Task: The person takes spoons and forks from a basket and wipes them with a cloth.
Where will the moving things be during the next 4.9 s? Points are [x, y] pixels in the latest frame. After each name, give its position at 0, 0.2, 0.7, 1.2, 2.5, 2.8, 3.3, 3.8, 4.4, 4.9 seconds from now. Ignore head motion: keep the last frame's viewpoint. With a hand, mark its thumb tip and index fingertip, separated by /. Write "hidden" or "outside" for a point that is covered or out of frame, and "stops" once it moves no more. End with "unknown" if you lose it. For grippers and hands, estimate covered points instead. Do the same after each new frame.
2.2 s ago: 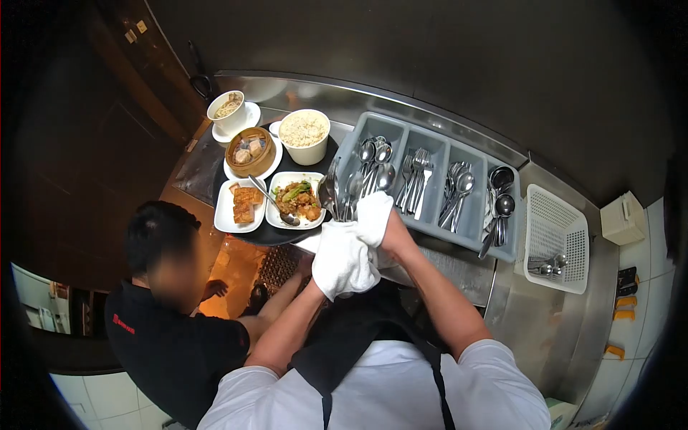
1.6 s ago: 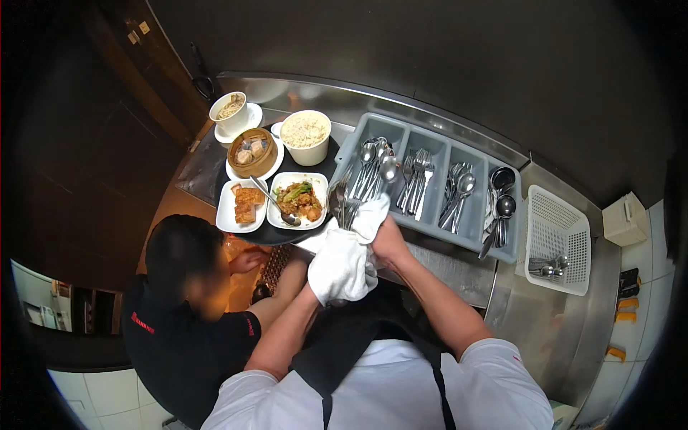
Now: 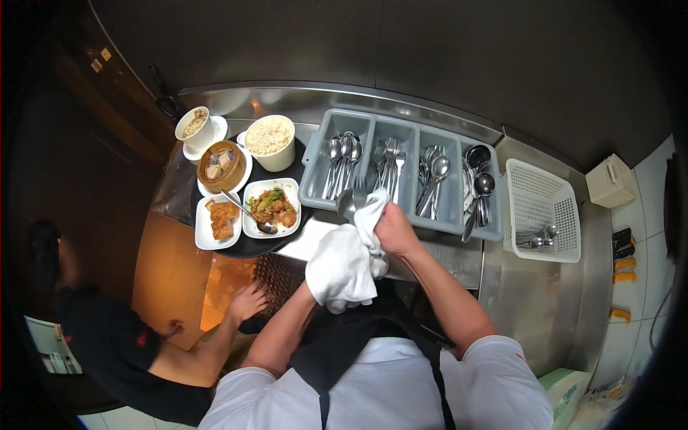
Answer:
white cloth: [346, 258] [353, 255] [350, 250] [357, 259] [406, 265] [428, 244] [379, 219] [377, 241] [387, 241] [361, 246]
bunch of spoons: [349, 206] [340, 209] [347, 201] [356, 206] [464, 194] hidden hidden hidden hidden hidden
bunch of spoons and forks: [536, 236] [536, 236] [536, 236] [536, 236] [536, 236] [536, 236] [536, 236] [536, 236] [543, 228] [545, 217]
left hand: [367, 259]/[363, 255] [361, 267]/[356, 259] [361, 256]/[356, 253] [365, 280]/[364, 265] [422, 287]/[421, 283] [431, 211]/[440, 222] [333, 178]/[331, 174] [328, 207]/[322, 202] [355, 206]/[350, 200] [328, 223]/[327, 220]
right hand: [370, 211]/[368, 204] [391, 196]/[389, 190] [375, 204]/[371, 202] [393, 194]/[389, 187] [444, 212]/[433, 211] [460, 240]/[451, 232] [450, 289]/[455, 277] [458, 215]/[458, 209] [530, 225]/[536, 241] [539, 218]/[543, 231]

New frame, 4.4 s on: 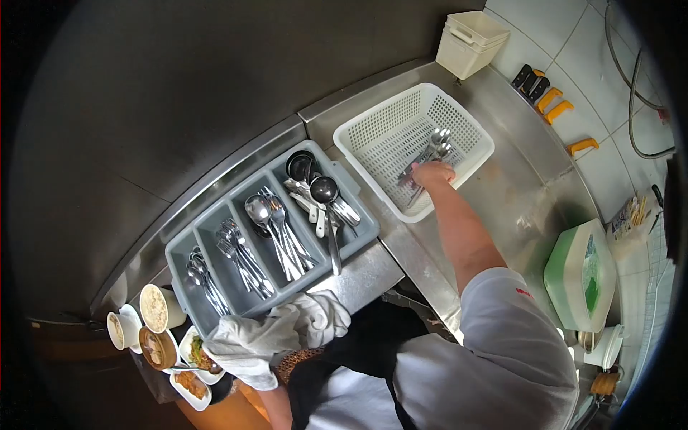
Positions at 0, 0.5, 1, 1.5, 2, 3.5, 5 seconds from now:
white cloth: [274, 335] [270, 341] [271, 343] [282, 341] [283, 348] [304, 367] [298, 388]
bunch of spoons and forks: [428, 156] [424, 139] [436, 136] [435, 123] [433, 127] [331, 347] [307, 369]
left hand: [225, 341]/[221, 334] [232, 349]/[233, 343] [237, 349]/[241, 340] [255, 353]/[261, 342] [268, 362]/[277, 349] [322, 348]/[336, 355] [326, 399]/[321, 377]
right hand: [411, 166]/[432, 171] [419, 145]/[434, 152] [433, 133]/[438, 135] [426, 125]/[429, 126] [420, 124]/[425, 125] [337, 367]/[328, 320] [314, 378]/[299, 351]

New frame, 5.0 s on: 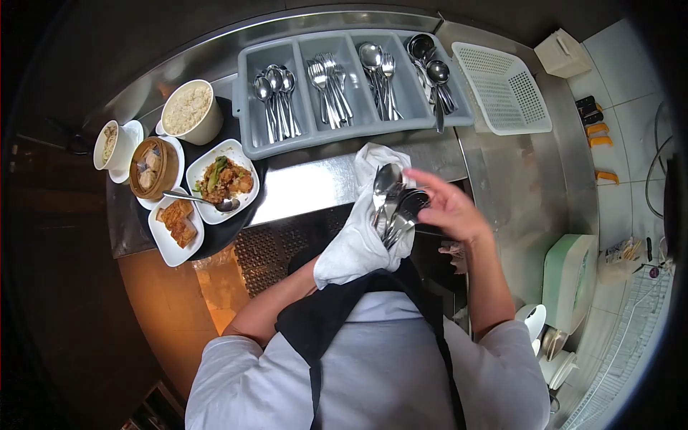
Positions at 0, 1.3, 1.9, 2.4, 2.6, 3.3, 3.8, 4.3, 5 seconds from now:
white cloth: [360, 236] [406, 344] [460, 376] [419, 292] [429, 291] [360, 221] [345, 197] [314, 171] [298, 195]
bunch of spoons and forks: [393, 206] [406, 289] hidden [257, 278] [353, 258] [334, 199] [315, 166] [287, 135] [254, 157]
left hand: [394, 257]/[398, 226] [401, 326]/[392, 313] outside [288, 330]/[290, 324] [375, 296]/[372, 303] [366, 240]/[368, 242] [359, 206]/[362, 204] [328, 173]/[331, 177] [299, 189]/[306, 194]
right hand: [414, 210]/[404, 174] [450, 327]/[432, 308] [531, 291]/[523, 276] [497, 257]/[483, 240] [484, 259]/[463, 249] [396, 145]/[396, 131] [344, 120]/[339, 103] [323, 112]/[316, 106] [288, 138]/[291, 149]

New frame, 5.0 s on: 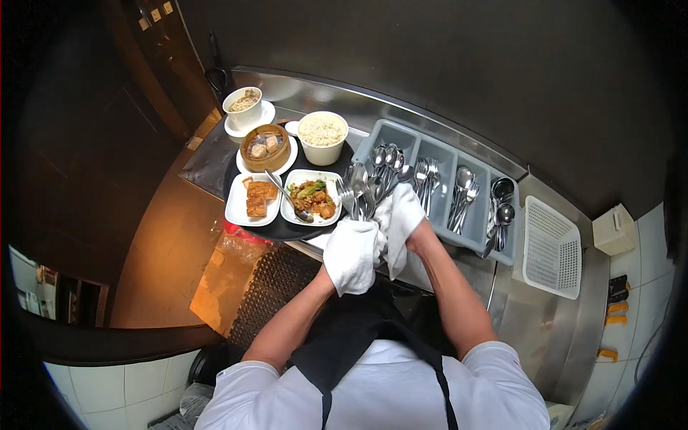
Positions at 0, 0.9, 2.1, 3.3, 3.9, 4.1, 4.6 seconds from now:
white cloth: [368, 239] [369, 242] [386, 249] [424, 254] stops
bunch of spoons and forks: [360, 193] [365, 194] [392, 204] [437, 213] [431, 229] [427, 222] [434, 216]
left hand: [373, 234]/[376, 239] [377, 236]/[378, 238] [395, 248]/[390, 250] [435, 257]/[434, 264] [428, 268]/[424, 268] [433, 262]/[431, 267] [438, 268]/[433, 263]
right hand: [385, 199]/[382, 207] [380, 208]/[385, 207] [404, 218]/[404, 212] [456, 221]/[454, 218] [454, 226]/[459, 218] [468, 218]/[474, 210] [467, 214]/[456, 217]

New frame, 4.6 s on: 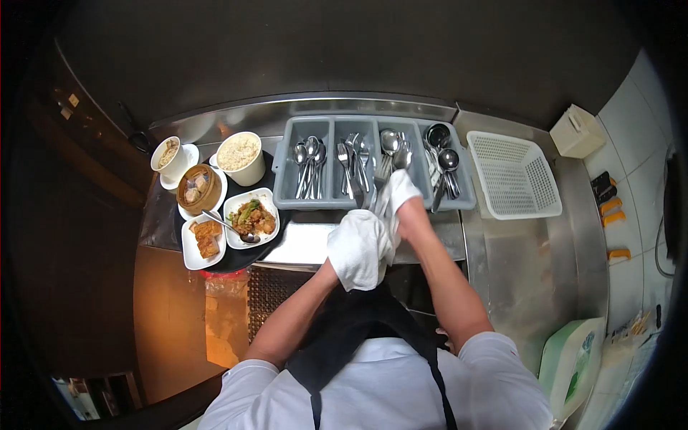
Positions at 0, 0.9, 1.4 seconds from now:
right hand: [394, 179]/[385, 185] [384, 188]/[377, 193] [377, 195]/[388, 176]

